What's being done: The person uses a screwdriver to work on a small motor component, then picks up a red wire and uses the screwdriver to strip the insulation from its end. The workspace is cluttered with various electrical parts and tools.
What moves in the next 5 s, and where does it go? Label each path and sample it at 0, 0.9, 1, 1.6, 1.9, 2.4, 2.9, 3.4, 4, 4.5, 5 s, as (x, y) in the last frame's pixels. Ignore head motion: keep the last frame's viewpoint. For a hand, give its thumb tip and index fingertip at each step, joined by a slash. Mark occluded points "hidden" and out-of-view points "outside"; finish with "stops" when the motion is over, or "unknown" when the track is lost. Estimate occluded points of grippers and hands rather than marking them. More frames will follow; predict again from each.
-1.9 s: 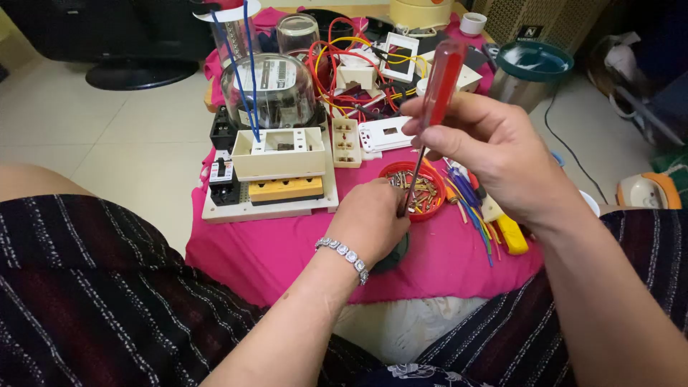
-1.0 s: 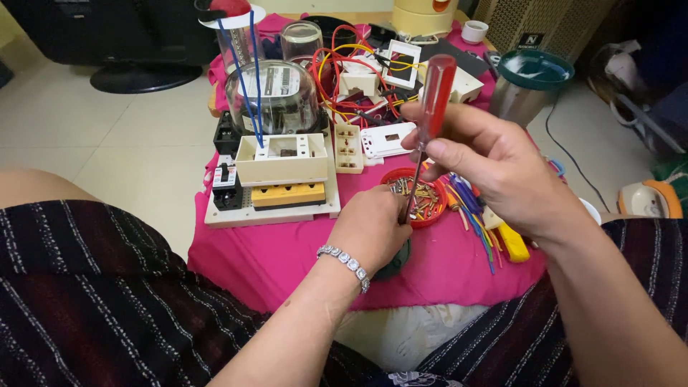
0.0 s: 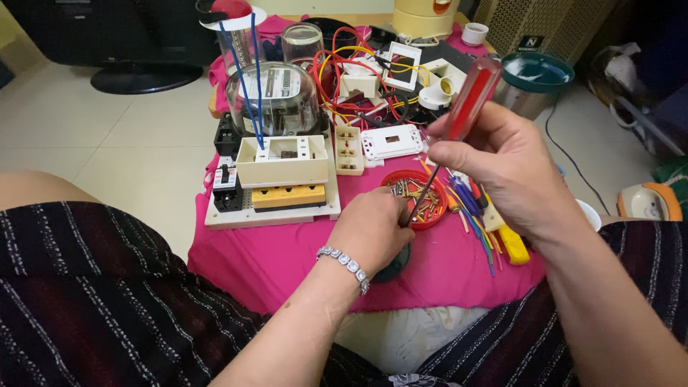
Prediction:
right hand: (437, 154)/(436, 128) (444, 157)/(429, 126) (451, 157)/(425, 129) (437, 160)/(434, 138) (447, 154)/(423, 133) (430, 159)/(428, 137) (430, 155)/(443, 142) (430, 151)/(425, 140) (433, 159)/(413, 144) (433, 141)/(437, 139) (442, 140)/(434, 109)

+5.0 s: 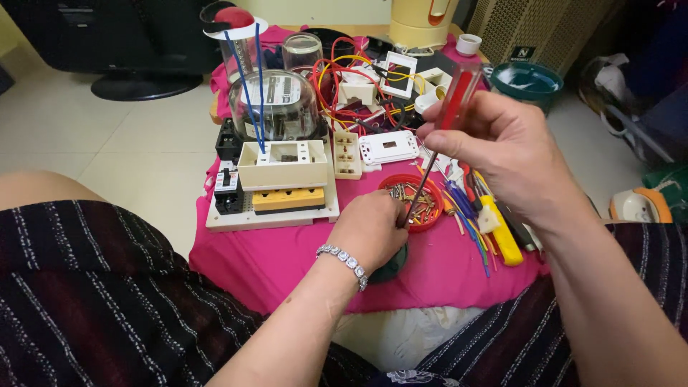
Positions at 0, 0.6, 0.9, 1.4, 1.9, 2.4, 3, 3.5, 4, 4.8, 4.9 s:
red-handled screwdriver: (442, 138) (435, 138) (434, 136) (421, 143) (532, 127) (489, 153) (459, 179) (454, 172) (443, 237) (429, 188) (428, 190)
small motor with round green base: (391, 256) (392, 257) (392, 255) (391, 259) (378, 236) (377, 188) (378, 181) (384, 181) (359, 163) (386, 168) (386, 174)
left hand: (395, 231)/(397, 229) (394, 233)/(397, 230) (394, 231)/(397, 230) (395, 235)/(399, 225) (381, 256)/(371, 223) (381, 184)/(353, 151) (371, 170)/(372, 191) (378, 168)/(380, 182) (360, 155)/(358, 159) (389, 153)/(378, 172) (396, 161)/(367, 176)
right hand: (438, 141)/(430, 112) (419, 136)/(430, 119) (420, 148)/(417, 144) (401, 150)/(405, 146) (536, 106)/(519, 114) (558, 144)/(509, 145) (454, 197)/(446, 162) (450, 200)/(455, 169) (443, 259)/(434, 220) (400, 190)/(408, 191) (398, 194)/(408, 193)

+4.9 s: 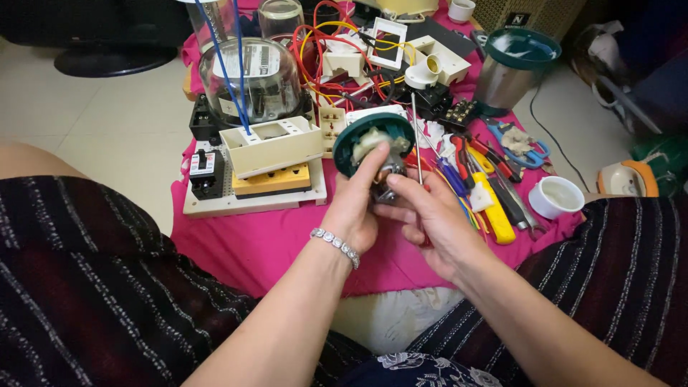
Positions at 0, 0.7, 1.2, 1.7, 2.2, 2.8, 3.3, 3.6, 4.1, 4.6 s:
red-handled screwdriver: (419, 170) (406, 170) (421, 171) (416, 161) (418, 165) (421, 162) (455, 215) (460, 237) stops
small motor with round green base: (375, 154) (356, 174) (378, 175) (387, 179) (389, 185) (386, 177) (368, 166) stops
left hand: (386, 139)/(356, 156) (364, 159)/(331, 184) (386, 162)/(341, 178) (416, 182)/(355, 150) (411, 237)/(370, 133) (411, 213)/(371, 139) (390, 201)/(345, 132) (389, 199)/(342, 130) (390, 203)/(343, 130) (391, 205)/(343, 129)
right hand: (389, 174)/(399, 173) (389, 175)/(391, 179) (407, 166)/(409, 174) (399, 178)/(405, 180) (400, 172)/(406, 174) (402, 170)/(406, 167) (466, 245)/(454, 217) (475, 264)/(458, 235) (469, 259)/(450, 231) (472, 261)/(452, 226)

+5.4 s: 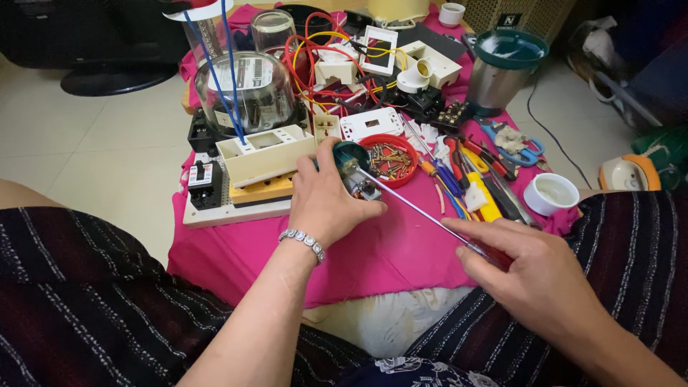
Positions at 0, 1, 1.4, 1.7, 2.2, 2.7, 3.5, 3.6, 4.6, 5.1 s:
right hand: (467, 260)/(448, 226) (463, 253)/(465, 249) (456, 254)/(465, 240) (475, 237)/(457, 248) (477, 239)/(466, 246) (464, 254)/(465, 254) (475, 234)/(460, 262) (457, 259)/(458, 243) (478, 234)/(452, 238) (469, 246)/(453, 238)

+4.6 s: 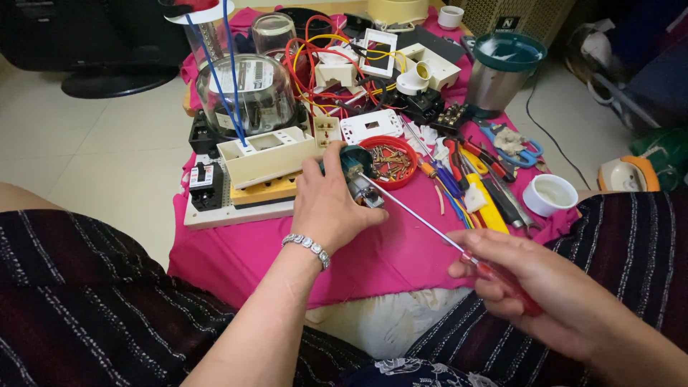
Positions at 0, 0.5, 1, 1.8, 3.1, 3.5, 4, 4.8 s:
red-handled screwdriver: (456, 247) (455, 242) (456, 239) (450, 246) (449, 250) (450, 257) (448, 253) (437, 256)
right hand: (477, 236)/(451, 240) (468, 248)/(452, 240) (466, 256)/(457, 244) (464, 256)/(447, 255) (456, 268)/(443, 247) (470, 245)/(456, 273) (458, 255)/(432, 242) (440, 264)/(410, 244)

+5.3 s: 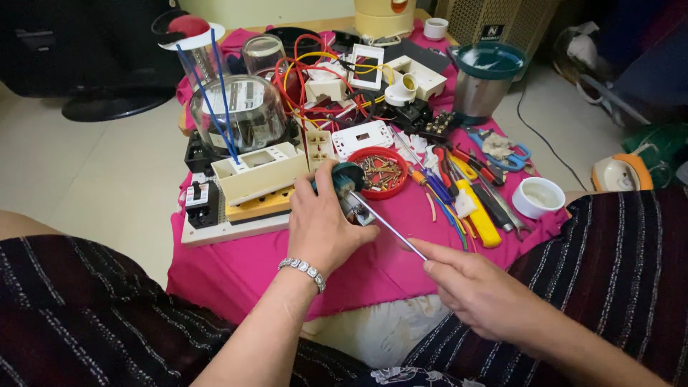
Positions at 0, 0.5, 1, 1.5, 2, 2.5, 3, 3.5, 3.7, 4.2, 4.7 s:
red-handled screwdriver: (425, 259) (423, 263) (438, 242) (437, 179) (394, 182) stops
small motor with round green base: (350, 193) (350, 195) (350, 198) (351, 186) (360, 193) (360, 205) (367, 179) (239, 260) (218, 271) stops
left hand: (371, 230)/(332, 160) (371, 231)/(332, 161) (372, 235)/(331, 155) (389, 202)/(321, 148) (316, 145)/(352, 177) (373, 182)/(318, 177) (350, 214)/(358, 218) (404, 230)/(401, 201) (388, 219)/(383, 193) (354, 199)/(348, 180) (349, 186)/(343, 181)
right hand: (431, 267)/(402, 247) (428, 270)/(396, 253) (448, 252)/(425, 252) (435, 189)/(438, 181) (412, 194)/(408, 166) (346, 230)/(360, 187) (349, 177)/(370, 164) (231, 277)/(233, 232) (210, 287)/(208, 239) (223, 229)/(218, 195) (377, 150)/(373, 144)

